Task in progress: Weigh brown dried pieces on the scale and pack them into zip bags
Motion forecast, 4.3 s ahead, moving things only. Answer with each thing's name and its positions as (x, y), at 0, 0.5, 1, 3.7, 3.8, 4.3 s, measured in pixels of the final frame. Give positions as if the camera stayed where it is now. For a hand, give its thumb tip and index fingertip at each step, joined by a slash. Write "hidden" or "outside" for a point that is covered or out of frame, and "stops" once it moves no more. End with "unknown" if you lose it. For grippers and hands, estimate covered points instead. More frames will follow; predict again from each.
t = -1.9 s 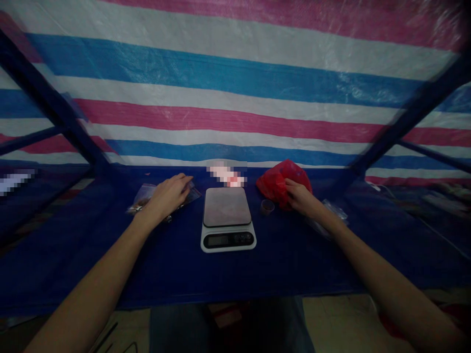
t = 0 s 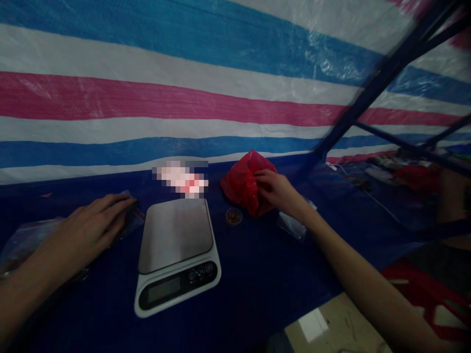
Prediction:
right hand: (258, 186)/(248, 185) (235, 184)/(229, 184) (239, 189)/(234, 189) (238, 190)/(234, 188) (238, 190)/(235, 189) (254, 184)/(244, 184)

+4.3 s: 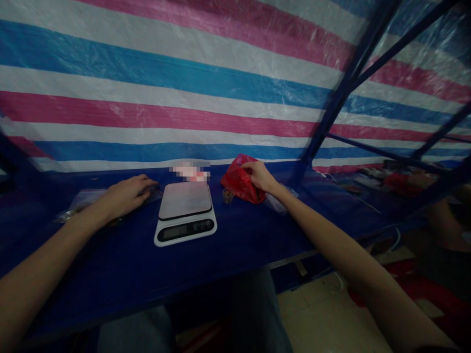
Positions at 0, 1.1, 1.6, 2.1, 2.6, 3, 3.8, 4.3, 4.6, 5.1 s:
small clear plastic cup: (228, 197) (228, 197) (228, 197) (228, 197) (228, 197) (226, 195) (194, 196) stops
portion of brown dried pieces: (228, 196) (228, 196) (228, 196) (228, 196) (228, 196) (226, 193) (195, 192) stops
right hand: (245, 175)/(237, 175) (227, 191)/(226, 191) (226, 180)/(224, 184) (234, 185)/(225, 188) (232, 231)/(232, 246) (224, 196)/(217, 191) (194, 192)/(190, 163) (220, 171)/(214, 167) (218, 177)/(210, 172) (236, 169)/(233, 173)

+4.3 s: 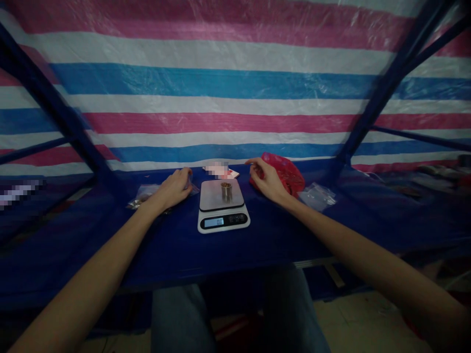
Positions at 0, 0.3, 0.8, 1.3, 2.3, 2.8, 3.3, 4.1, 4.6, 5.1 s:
left hand: (191, 184)/(192, 175) (189, 186)/(192, 178) (190, 188)/(193, 183) (193, 188)/(194, 186) (188, 186)/(190, 184) (188, 187)/(190, 185) (188, 187)/(190, 184) (189, 189)/(190, 175) (189, 182)/(192, 176) (190, 183)/(194, 178)
right hand: (252, 169)/(245, 165) (249, 174)/(241, 170) (266, 167)/(264, 171) (277, 178)/(265, 178) (279, 161)/(275, 162) (228, 181)/(222, 185) (220, 179)/(214, 181) (249, 175)/(237, 174) (239, 175)/(230, 174) (288, 170)/(282, 175)

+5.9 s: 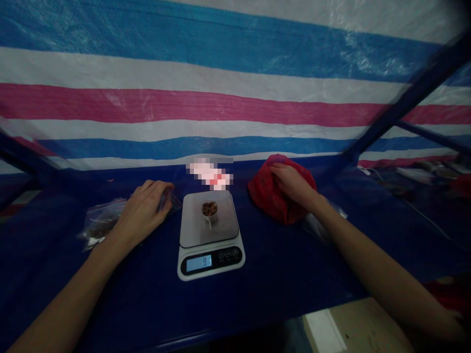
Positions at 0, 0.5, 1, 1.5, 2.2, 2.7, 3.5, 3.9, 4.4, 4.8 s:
small clear plastic cup: (210, 213) (210, 213) (210, 213) (210, 213) (210, 213) (210, 213) (261, 222) (266, 228) stops
portion of brown dried pieces: (210, 209) (210, 209) (210, 209) (210, 209) (210, 209) (210, 209) (261, 220) (266, 226) stops
right hand: (275, 176)/(266, 179) (235, 190)/(229, 190) (202, 211)/(198, 213) (246, 177)/(238, 176) (242, 190)/(231, 187) (227, 206)/(218, 182) (259, 232)/(262, 195) (266, 243)/(271, 202) stops

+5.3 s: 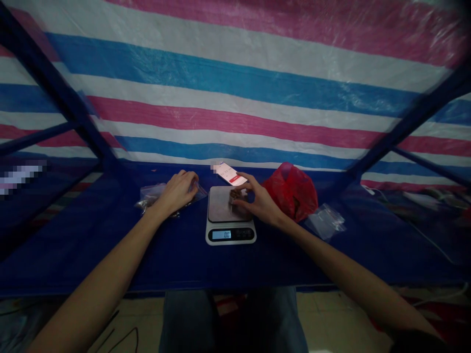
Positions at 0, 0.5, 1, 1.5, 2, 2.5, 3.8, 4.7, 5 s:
small clear plastic cup: (235, 199) (233, 199) (233, 199) (233, 199) (233, 194) (220, 183) hidden hidden hidden
clear zip bag: (199, 190) (201, 190) (200, 190) (204, 191) (209, 190) (209, 186) (237, 193) (244, 194) (244, 198)
portion of brown dried pieces: (235, 195) (234, 195) (234, 195) (234, 195) (233, 191) (217, 183) (238, 195) (248, 199) (245, 203)
left hand: (195, 184)/(198, 183) (200, 189)/(203, 184) (201, 188)/(202, 183) (206, 188)/(209, 184) (214, 190)/(214, 189) (211, 191)/(215, 182) (249, 174)/(243, 174) (243, 180)/(241, 182) (246, 183)/(243, 185)
right hand: (234, 202)/(236, 172) (251, 199)/(255, 175) (251, 201)/(254, 179) (242, 203)/(245, 176) (231, 199)/(232, 188) (216, 191)/(213, 178) (242, 180)/(238, 187) (253, 182)/(250, 187) (250, 185)/(247, 189)

